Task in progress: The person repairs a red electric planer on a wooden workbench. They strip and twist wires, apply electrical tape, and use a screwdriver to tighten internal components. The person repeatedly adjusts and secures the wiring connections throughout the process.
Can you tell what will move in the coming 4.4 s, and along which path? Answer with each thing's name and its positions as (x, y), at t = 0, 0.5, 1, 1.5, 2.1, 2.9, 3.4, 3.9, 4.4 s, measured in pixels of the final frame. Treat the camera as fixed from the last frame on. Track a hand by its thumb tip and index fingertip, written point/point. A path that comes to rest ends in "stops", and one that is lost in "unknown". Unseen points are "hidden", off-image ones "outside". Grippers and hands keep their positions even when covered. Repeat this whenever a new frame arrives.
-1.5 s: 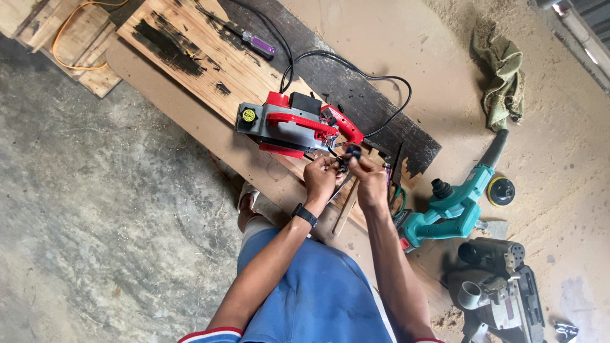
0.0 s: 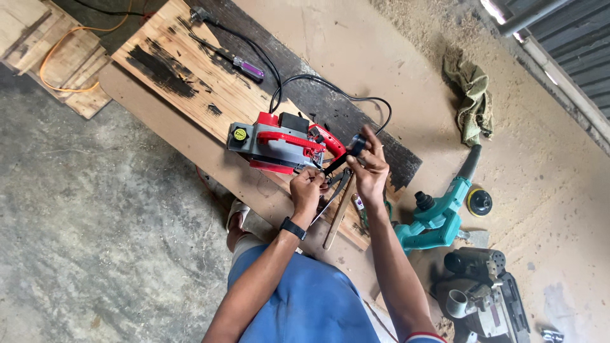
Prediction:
black electrical tape roll: (357, 145) (353, 145) (357, 145) (359, 143) (410, 117) (390, 157) stops
black planer switch with wires: (324, 177) hidden hidden hidden (348, 175) (338, 162) (332, 166) (326, 174) (318, 178)
left hand: (323, 174)/(323, 175) (331, 161)/(330, 153) (344, 155)/(342, 156) (338, 158)/(339, 157) (341, 174)/(337, 175) (341, 160)/(342, 155) (333, 154)/(342, 154) (323, 132)/(338, 126) (314, 178)/(311, 179)
right hand: (344, 158)/(349, 147) (347, 158)/(346, 147) (346, 158)/(346, 147) (342, 148)/(351, 143) (399, 119)/(398, 123) (362, 166)/(364, 165) (329, 172)/(326, 173) (325, 178)/(322, 180) (320, 181)/(318, 183)

